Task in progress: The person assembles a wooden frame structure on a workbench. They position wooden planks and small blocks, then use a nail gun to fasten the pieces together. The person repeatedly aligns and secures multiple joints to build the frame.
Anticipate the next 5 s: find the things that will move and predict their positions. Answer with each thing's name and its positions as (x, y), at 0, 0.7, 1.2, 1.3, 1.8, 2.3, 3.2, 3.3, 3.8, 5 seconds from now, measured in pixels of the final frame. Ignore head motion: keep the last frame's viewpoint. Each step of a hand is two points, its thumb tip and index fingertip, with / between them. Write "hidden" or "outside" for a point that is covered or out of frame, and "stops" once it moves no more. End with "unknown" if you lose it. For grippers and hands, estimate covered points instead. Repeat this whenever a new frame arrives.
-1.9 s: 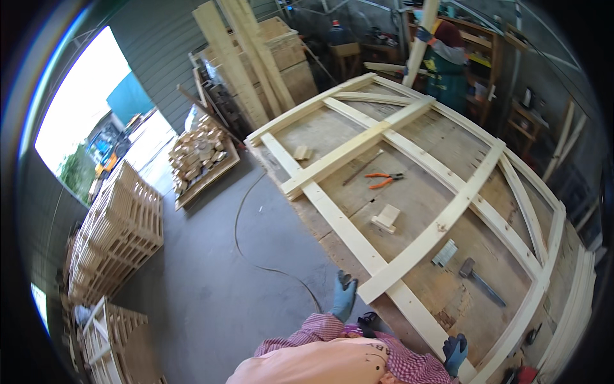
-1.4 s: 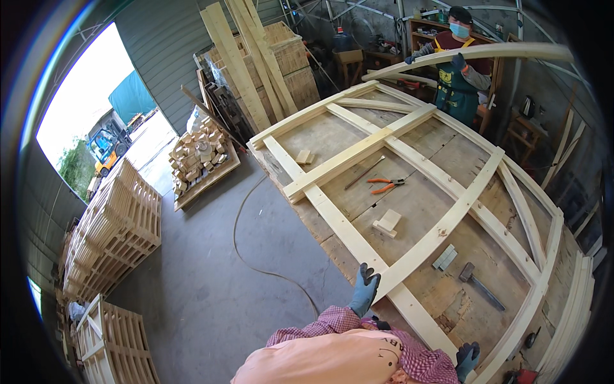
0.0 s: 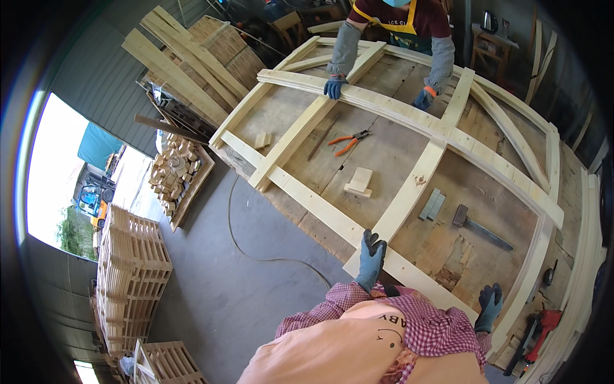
long pale wooden plank: (403, 113) (403, 113) (398, 111) (406, 116) (365, 149) (327, 194) (325, 209) (326, 212) (356, 232) (365, 234)
left hand: (382, 244)/(367, 231) (399, 233)/(385, 213) (395, 222)/(379, 206) (400, 210)/(386, 197) (390, 179)/(400, 184) (382, 237)/(389, 238) (341, 222)/(349, 223) (346, 226)/(353, 230) (365, 277)/(368, 256) (382, 268)/(401, 250)
right hand: (493, 289)/(495, 283) (508, 211)/(519, 185) (510, 192)/(514, 168) (507, 198)/(514, 177) (489, 302)/(488, 299) (493, 325)/(500, 313) (459, 309)/(467, 288) (448, 315)/(464, 291) (438, 311)/(457, 289) (449, 296)/(451, 288)

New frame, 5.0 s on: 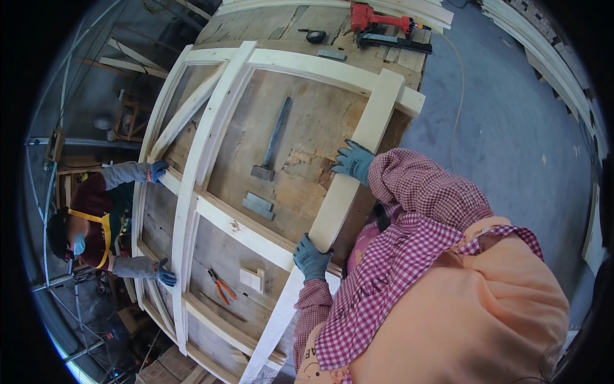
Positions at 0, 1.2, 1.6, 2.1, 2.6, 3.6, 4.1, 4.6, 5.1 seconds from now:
long pale wooden plank: (302, 269) (304, 290) (300, 302) (301, 292) (289, 294) (280, 337) stops
small stepped wooden block: (238, 356) (238, 356) (238, 356) (238, 356) (238, 356) (240, 352) (234, 348) (286, 318) (435, 249)
left hand: (329, 251)/(307, 236) (318, 235)/(296, 236) (275, 269)/(267, 287) (284, 276)/(266, 293) (351, 315)/(333, 332) (242, 344)/(243, 358) (234, 342)/(236, 353) (280, 322)/(275, 307) (432, 252)/(406, 229)
right hand: (347, 169)/(339, 168) (381, 163)/(347, 148) (383, 155)/(352, 142) (391, 150)/(354, 134) (381, 151)/(342, 134) (284, 309)/(270, 301) (291, 304)/(282, 298) (312, 323)/(290, 308) (441, 262)/(443, 238)

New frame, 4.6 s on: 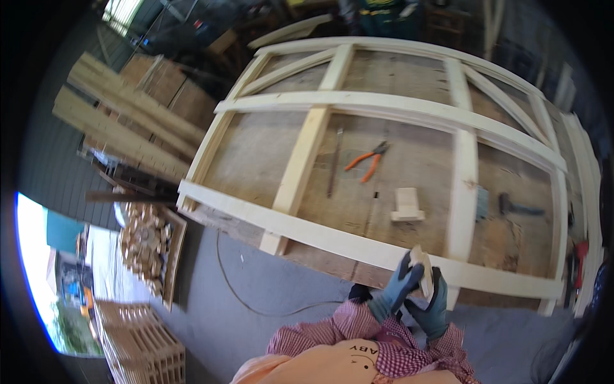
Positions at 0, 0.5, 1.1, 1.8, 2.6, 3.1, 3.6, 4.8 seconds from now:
long pale wooden plank: (355, 246) (355, 246) (355, 246) (537, 279) (522, 283) stops
small stepped wooden block: (421, 272) (501, 364) (551, 349) (559, 296) (554, 291) (556, 281) (555, 273) (560, 292)
left hand: (419, 268)/(415, 250) (504, 364)/(507, 338) (545, 362)/(566, 330) (539, 294)/(547, 270) (539, 301)/(529, 299) (536, 303)/(526, 301) (539, 300)/(528, 299) (542, 301)/(531, 301)
right hand: (410, 301)/(437, 273) (491, 375)/(508, 365) (551, 354)/(547, 344) (564, 293)/(560, 294) (562, 288)/(557, 288) (554, 300)/(555, 296) (554, 287)/(558, 266) (566, 292)/(562, 289)

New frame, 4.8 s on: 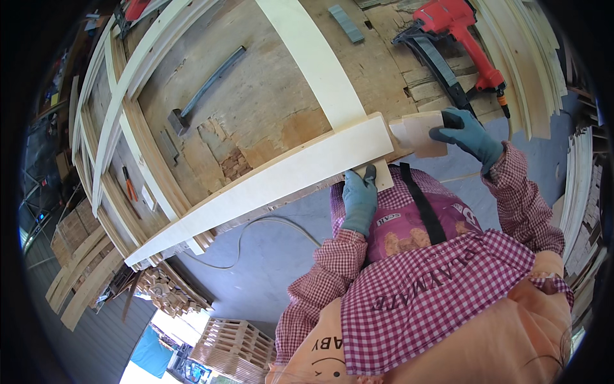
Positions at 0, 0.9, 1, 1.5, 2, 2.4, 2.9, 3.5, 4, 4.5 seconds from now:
small stepped wooden block: (419, 134) (410, 128) (407, 127) (407, 127) (410, 125) (411, 124) (413, 125) (411, 128) stops
left hand: (371, 166)/(351, 169) (375, 176)/(357, 177) (375, 175)/(357, 178) (316, 178)/(304, 141) (326, 176)/(312, 140) (345, 177)/(326, 133) (355, 177)/(339, 135) (355, 177)/(339, 137) (353, 173)/(338, 136) (352, 172)/(337, 136)
right hand: (434, 135)/(431, 124) (413, 114)/(407, 110) (408, 115)/(405, 108) (402, 124)/(410, 106) (403, 123)/(416, 103) (399, 139)/(418, 106) (401, 143)/(417, 111) (400, 147)/(419, 113) stops

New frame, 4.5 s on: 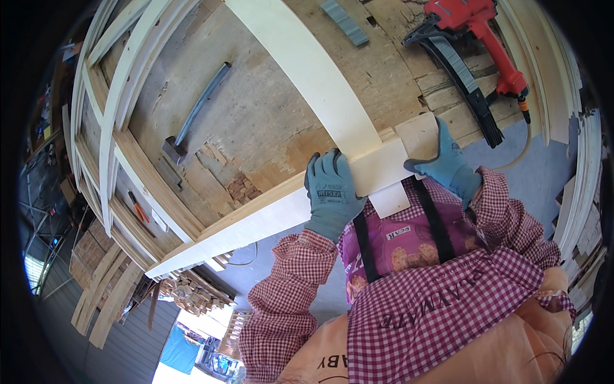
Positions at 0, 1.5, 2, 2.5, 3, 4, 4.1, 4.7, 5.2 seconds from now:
small stepped wooden block: (417, 138) (439, 119) (437, 126) (429, 139) (426, 132) (419, 141) stops
left hand: (362, 189)/(343, 155) (349, 179)/(333, 147) (354, 184)/(337, 150) (365, 190)/(343, 150) (364, 191)/(343, 150) (363, 188)/(343, 152) stops
right hand: (408, 164)/(431, 116) (440, 106)/(448, 92) (437, 122)/(450, 99) (445, 134)/(442, 109) (441, 127)/(435, 106) (426, 137)/(425, 113) (426, 137)/(425, 113) (429, 140)/(433, 112) (427, 144)/(432, 112)

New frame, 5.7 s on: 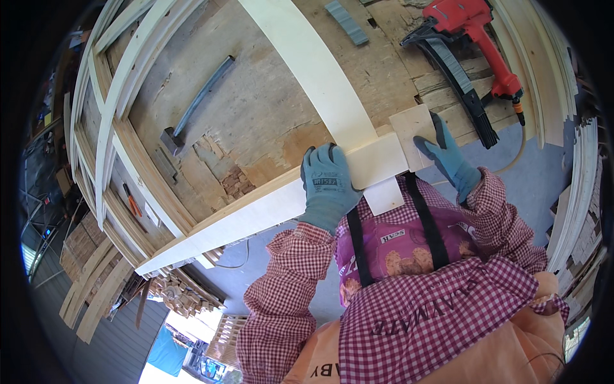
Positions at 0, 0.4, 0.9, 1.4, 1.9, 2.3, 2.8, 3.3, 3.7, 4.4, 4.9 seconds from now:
long pale wooden plank: (254, 216) (255, 216) (255, 215) (252, 215) (245, 219) (244, 220) (233, 223) (214, 235) (235, 228) (230, 238) (239, 225)
small stepped wooden block: (413, 136) (429, 103) (417, 113) stops
red pneumatic nail gun: (468, 40) (468, 40) (469, 37) (470, 40) (470, 93) (484, 141) (468, 178) (486, 121) (497, 111) stops
right hand: (420, 142)/(424, 113) (443, 97)/(444, 84) (480, 60)/(489, 34) (480, 54)/(487, 34) (464, 121)/(468, 102) (478, 171)/(474, 156) (460, 210)/(467, 170) (479, 127)/(484, 111) (486, 118)/(485, 114) (478, 118)/(475, 116) (483, 124)/(483, 114)

